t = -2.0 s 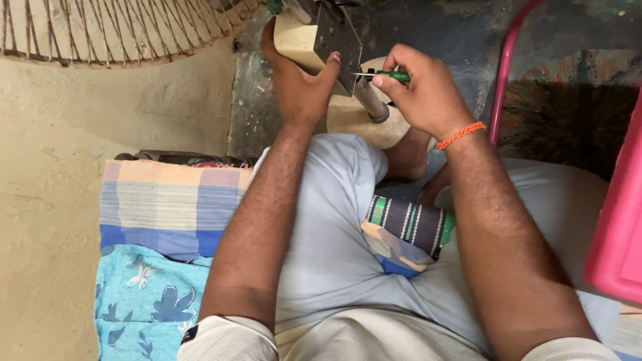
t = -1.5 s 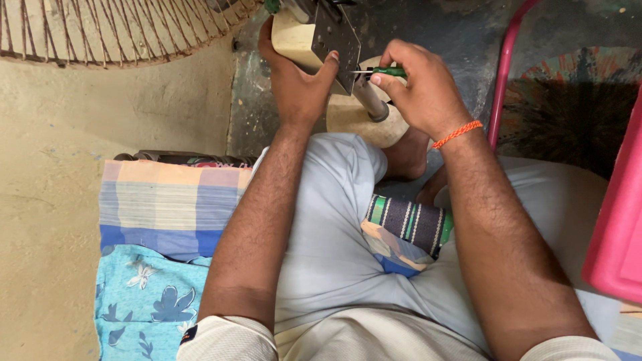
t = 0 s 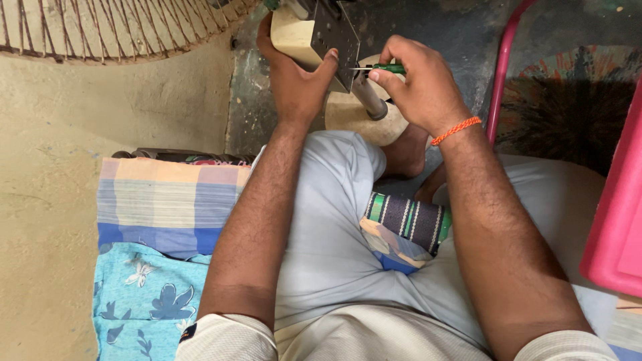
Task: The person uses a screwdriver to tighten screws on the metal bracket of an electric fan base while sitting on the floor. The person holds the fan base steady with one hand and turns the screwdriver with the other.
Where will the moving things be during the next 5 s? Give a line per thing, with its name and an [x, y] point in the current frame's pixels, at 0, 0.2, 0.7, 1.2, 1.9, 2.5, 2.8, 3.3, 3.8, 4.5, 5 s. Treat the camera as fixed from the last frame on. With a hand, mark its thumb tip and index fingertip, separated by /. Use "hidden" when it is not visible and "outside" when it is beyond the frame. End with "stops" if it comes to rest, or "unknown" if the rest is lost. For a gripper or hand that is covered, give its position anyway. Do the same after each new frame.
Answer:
right hand: [373, 74]/[389, 65] [373, 75]/[388, 65] [372, 74]/[388, 64] [372, 73]/[390, 71] [370, 71]/[389, 81] [368, 74]/[385, 89] [376, 74]/[394, 75] [368, 74]/[388, 75] [371, 67]/[380, 92] [369, 72]/[389, 78] [369, 63]/[382, 80]

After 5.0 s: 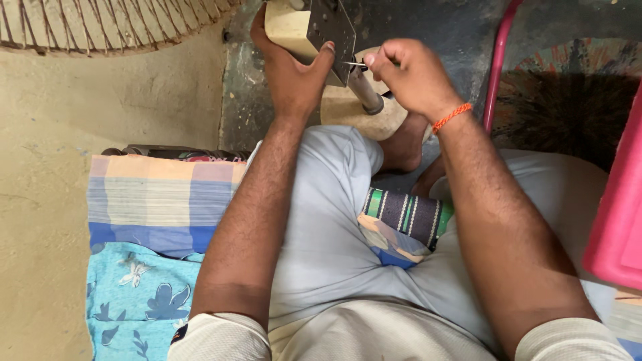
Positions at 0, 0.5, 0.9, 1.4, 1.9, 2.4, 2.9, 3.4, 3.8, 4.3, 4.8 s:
right hand: [365, 56]/[377, 74] [366, 67]/[380, 63] [367, 60]/[382, 60] [366, 66]/[383, 68] [368, 60]/[376, 75] [372, 65]/[375, 58] [369, 63]/[375, 56] [370, 63]/[376, 53] [368, 63]/[376, 55] [367, 62]/[375, 70] [369, 63]/[382, 64]

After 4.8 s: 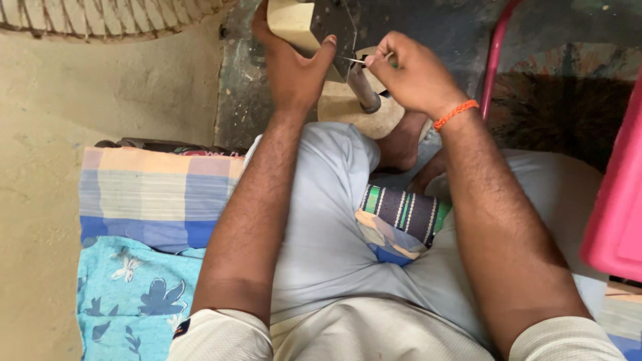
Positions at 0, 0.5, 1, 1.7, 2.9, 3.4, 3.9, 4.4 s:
left hand: [330, 37]/outside [329, 36]/outside [329, 37]/outside [330, 37]/[264, 0] [329, 39]/[264, 0] [329, 35]/outside [331, 37]/[265, 0] [284, 27]/outside
right hand: [370, 59]/[382, 62] [362, 49]/[373, 55] [366, 53]/[376, 53] [367, 52]/[377, 54] [365, 54]/[375, 56] [367, 52]/[372, 71] [366, 52]/[377, 54] [366, 52]/[377, 55]

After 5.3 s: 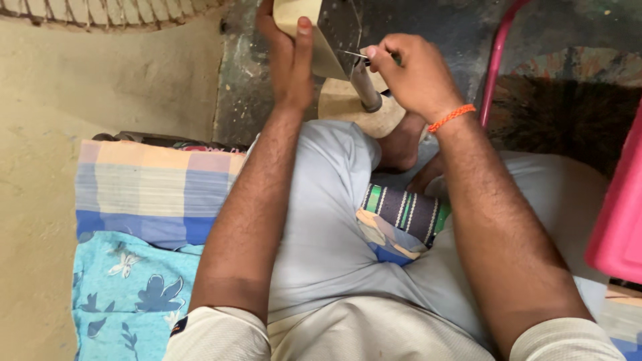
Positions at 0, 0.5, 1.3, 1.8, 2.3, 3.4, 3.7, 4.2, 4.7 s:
left hand: [300, 26]/outside [328, 88]/[315, 83] [342, 59]/[355, 54] [341, 60]/[353, 55] [341, 60]/[350, 53] [330, 24]/[270, 13] [325, 28]/[263, 9] [328, 22]/[265, 5] [327, 21]/[262, 5]
right hand: [369, 52]/[379, 65] [365, 52]/[376, 54] [369, 65]/[373, 56] [370, 66]/[375, 60] [369, 61]/[371, 56] [367, 59]/[374, 55] [365, 54]/[371, 49] [370, 55]/[374, 59] [367, 50]/[372, 62]

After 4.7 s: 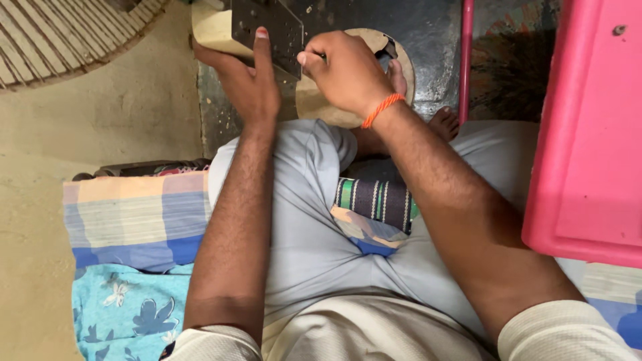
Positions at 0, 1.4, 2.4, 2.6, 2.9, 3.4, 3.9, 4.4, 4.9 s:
cream pedestal fan with metal bracket: [246, 28] [251, 30] [251, 33] [251, 32] [252, 34] [253, 32] [254, 35] stops
left hand: [261, 33]/[196, 30] [265, 41]/[205, 21] stops
right hand: [300, 58]/[311, 67] [304, 59]/[313, 58] [302, 58]/[312, 61] [301, 59]/[311, 60] [307, 59]/[318, 65] [303, 56]/[310, 46] [310, 53]/[327, 53] [311, 64]/[320, 48] [311, 61]/[317, 58]

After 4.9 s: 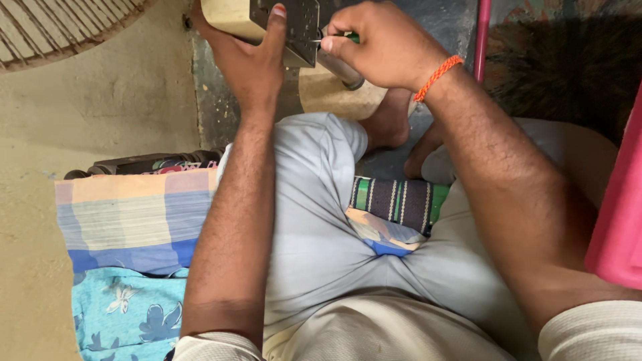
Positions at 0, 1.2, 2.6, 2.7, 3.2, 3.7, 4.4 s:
green-handled screwdriver: [342, 38] [333, 46] stops
right hand: [324, 45]/[329, 41] [320, 43]/[325, 64] [317, 49]/[320, 41] [314, 47]/[318, 39] [316, 48]/[318, 40] [319, 49]/[326, 69] [312, 49]/[319, 47]

